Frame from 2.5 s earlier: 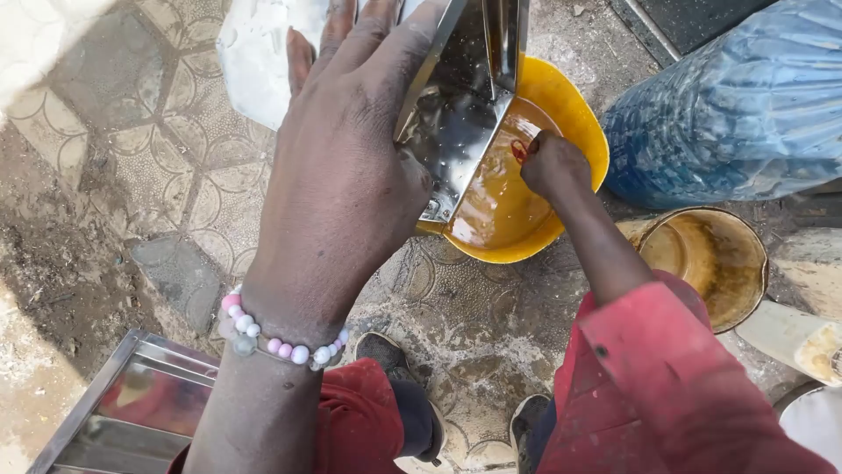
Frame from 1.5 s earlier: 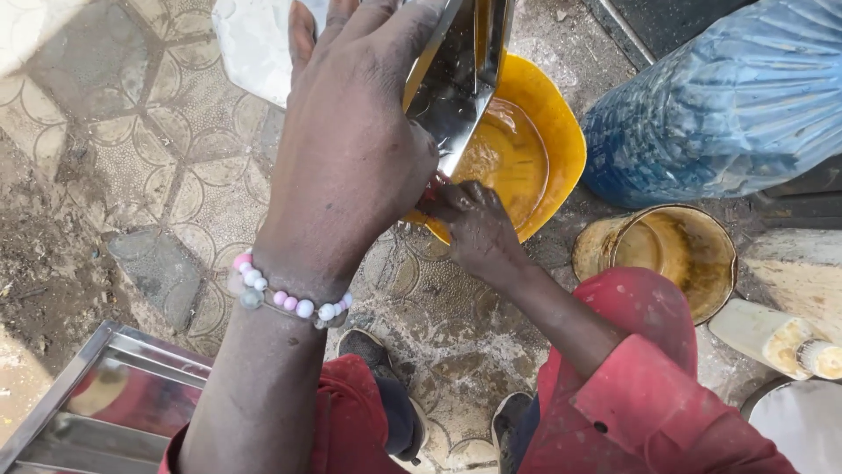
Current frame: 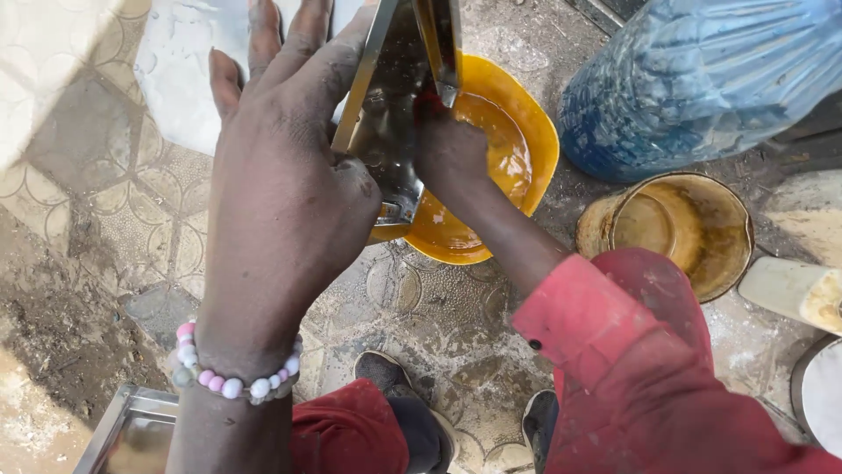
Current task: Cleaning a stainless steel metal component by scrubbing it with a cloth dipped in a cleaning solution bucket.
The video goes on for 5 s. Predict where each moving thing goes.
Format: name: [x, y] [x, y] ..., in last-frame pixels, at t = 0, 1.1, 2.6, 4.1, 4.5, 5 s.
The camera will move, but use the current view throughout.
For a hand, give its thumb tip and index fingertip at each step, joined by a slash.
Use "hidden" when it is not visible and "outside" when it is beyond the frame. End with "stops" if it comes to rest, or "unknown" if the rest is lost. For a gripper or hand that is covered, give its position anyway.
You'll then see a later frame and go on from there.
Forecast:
stainless steel trough-shaped component: [368, 92] [386, 74] [319, 86] [335, 158] [340, 152] [352, 147]
red cloth: [428, 105] [447, 81] [444, 130] [487, 31] [412, 59] [475, 57]
left hand: [339, 168]/[398, 14] [418, 115]/outside [288, 132]/outside [232, 226]/[205, 132] [236, 228]/[223, 131] [258, 222]/[228, 111]
right hand: [433, 141]/[424, 105] [449, 102]/[440, 81] [461, 149]/[437, 124] [487, 41]/[480, 17] [426, 60]/[412, 41] [475, 73]/[471, 59]

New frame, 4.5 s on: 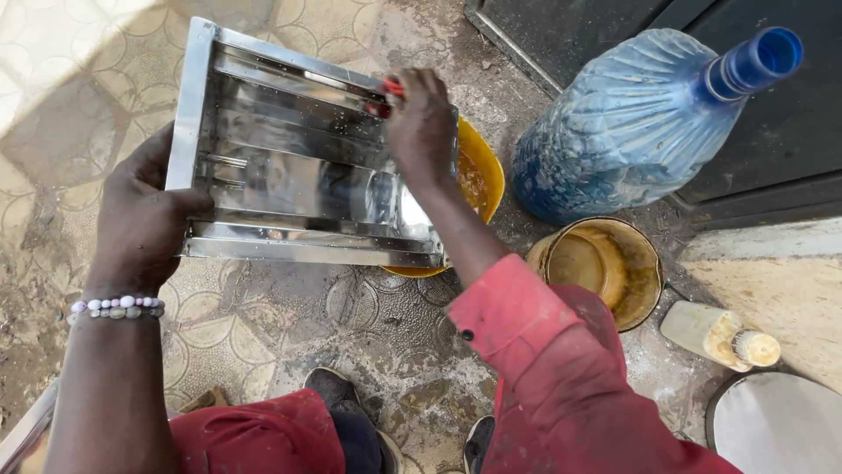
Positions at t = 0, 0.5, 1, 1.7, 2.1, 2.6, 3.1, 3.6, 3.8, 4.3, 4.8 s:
stainless steel trough-shaped component: [316, 161] [326, 157] [329, 164] [339, 160] [345, 159] [350, 156] [279, 151] [234, 125] [239, 124] [242, 126] [255, 129]
red cloth: [388, 95] [442, 100] [286, 19] [274, 26] [474, 119] [447, 207] [463, 160] [436, 221] [350, 145] [327, 133] hidden
left hand: [210, 214]/[213, 130] [232, 210]/[220, 113] [249, 199]/[225, 111] [248, 196]/[248, 107] [258, 176]/[239, 108] [260, 176]/[246, 95] [175, 193]/[158, 78] [206, 192]/[194, 93] [224, 178]/[221, 90] [207, 210]/[226, 91] [235, 199]/[253, 89]
right hand: [400, 97]/[389, 80] [441, 114]/[438, 101] [291, 41]/[287, 6] [291, 35]/[274, 23] [479, 133]/[471, 121] [453, 213]/[442, 205] [457, 172]/[459, 157] [444, 208]/[427, 199] [350, 157]/[334, 143] [339, 159]/[338, 124] [299, 143]/[319, 93]

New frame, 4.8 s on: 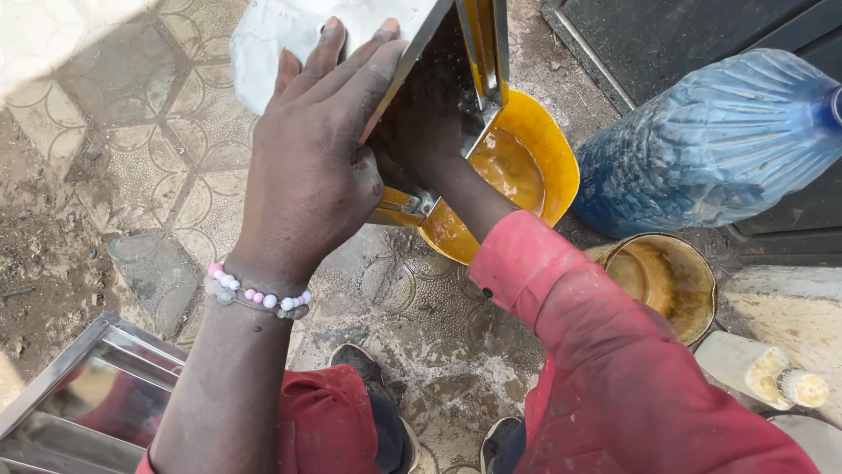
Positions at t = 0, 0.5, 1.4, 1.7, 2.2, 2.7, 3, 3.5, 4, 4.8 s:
stainless steel trough-shaped component: [388, 86] [390, 100] [400, 89] [390, 93] [415, 78] [419, 77] [411, 80] [389, 68] [418, 69] [419, 82]
red cloth: hidden hidden [370, 188] [366, 179] [368, 167] [398, 184] [407, 194] hidden hidden hidden
left hand: [347, 156]/[400, 43] [337, 155]/[398, 38] [335, 136]/[386, 16] [384, 102]/[383, 18] [390, 95]/outside [391, 130]/outside [397, 146]/[423, 11] [366, 144]/[418, 9] [394, 147]/[468, 11] [394, 146]/[468, 32]
right hand: [370, 116]/[398, 68] [390, 134]/[393, 109] [379, 208]/[376, 173] [365, 206]/[381, 181] [376, 192]/[376, 173] [410, 198]/[405, 183] [404, 187]/[416, 194] [380, 157]/[383, 154] [382, 147]/[385, 142] [375, 141]/[382, 141]

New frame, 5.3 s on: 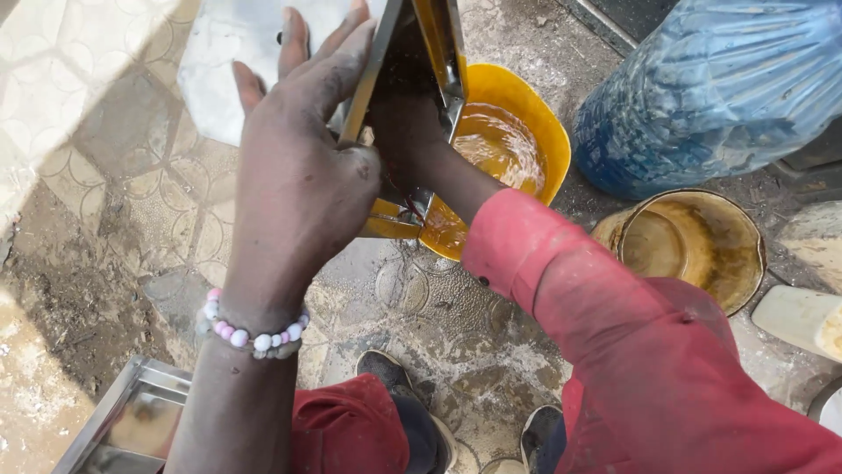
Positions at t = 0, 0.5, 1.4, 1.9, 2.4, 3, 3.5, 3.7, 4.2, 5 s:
stainless steel trough-shaped component: [349, 86] [356, 87] [348, 93] [346, 64] [341, 71] [378, 98] [428, 124] [368, 94] [267, 129] [261, 133]
red cloth: hidden hidden hidden [429, 118] [468, 127] [510, 136] [494, 164] [488, 176] [474, 200] [403, 62]
left hand: [343, 168]/[390, 18] [338, 166]/[389, 25] [371, 121]/[393, 7] [379, 141]/[408, 15] [370, 113]/[380, 14] [311, 176]/[362, 53] [418, 212]/[463, 233] [278, 175]/[151, 116] [72, 88]/[139, 70] [151, 133]/[162, 104]
right hand: [375, 119]/[371, 111] [368, 135]/[370, 142] [476, 155]/[497, 131] [431, 125]/[425, 92] [366, 182]/[374, 181] [555, 93]/[506, 112] [551, 133]/[567, 126] [529, 138]/[543, 123] [478, 186]/[477, 176] [397, 147]/[393, 105]

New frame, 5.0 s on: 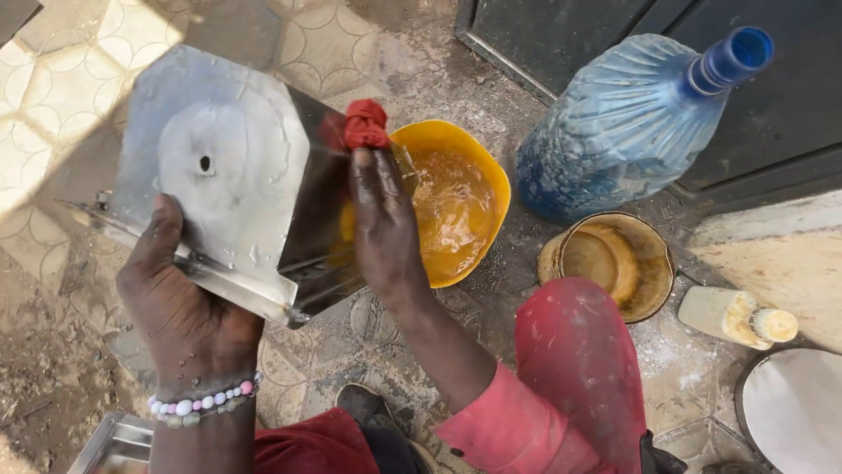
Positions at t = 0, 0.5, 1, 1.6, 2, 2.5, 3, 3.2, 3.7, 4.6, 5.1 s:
stainless steel trough-shaped component: [257, 191] [272, 188] [253, 225] [327, 157] [349, 170] [361, 186] [366, 182] [367, 176] [399, 169] [331, 225] [318, 282]
red cloth: [366, 125] [434, 179] [432, 193] [314, 199] [335, 118] [319, 153] [381, 132] [334, 149] [455, 167] [375, 170] [366, 226]
left hand: [171, 197]/[175, 173] [166, 189]/[155, 157] [135, 198]/[202, 197] [255, 146]/[273, 226] [311, 162]/[363, 210] [296, 190]/[330, 212] [299, 182]/[335, 241] [304, 170]/[328, 233] [363, 165]/[395, 213] [273, 200]/[268, 247] [228, 267]/[221, 310]
right hand: [365, 192]/[360, 159] [442, 178]/[435, 173] [436, 170]/[430, 171] [304, 247]/[311, 229] [324, 179]/[329, 163] [325, 171]/[326, 179] [373, 172]/[370, 166] [357, 192]/[343, 158] [418, 248]/[428, 199] [410, 177]/[394, 166] [359, 235]/[360, 234]

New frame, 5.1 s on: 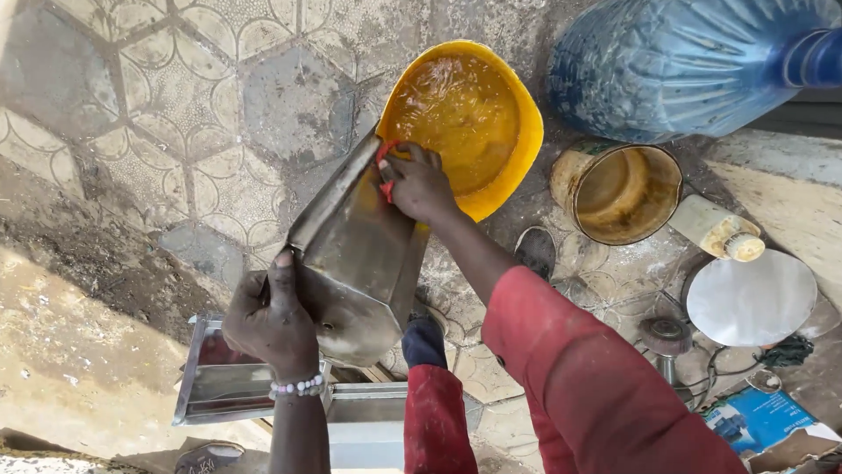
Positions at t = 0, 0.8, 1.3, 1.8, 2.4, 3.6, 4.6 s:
stainless steel trough-shaped component: [358, 257] [368, 248] [377, 262] [376, 258] [389, 256] [355, 251] [336, 241]
red cloth: [387, 165] [460, 127] [341, 227] [447, 115] [358, 239] [444, 198] [458, 162]
left hand: [281, 257]/[283, 289] [294, 266]/[300, 299] [295, 256]/[282, 288] [316, 293]/[294, 328] [325, 263]/[311, 301] [256, 283]/[280, 313] [206, 268]/[255, 288]
right hand: [381, 179]/[380, 169] [460, 132]/[455, 126] [378, 249]/[355, 209] [453, 123]/[460, 110] [375, 268]/[358, 246] [447, 221]/[442, 196] [459, 183]/[470, 160]

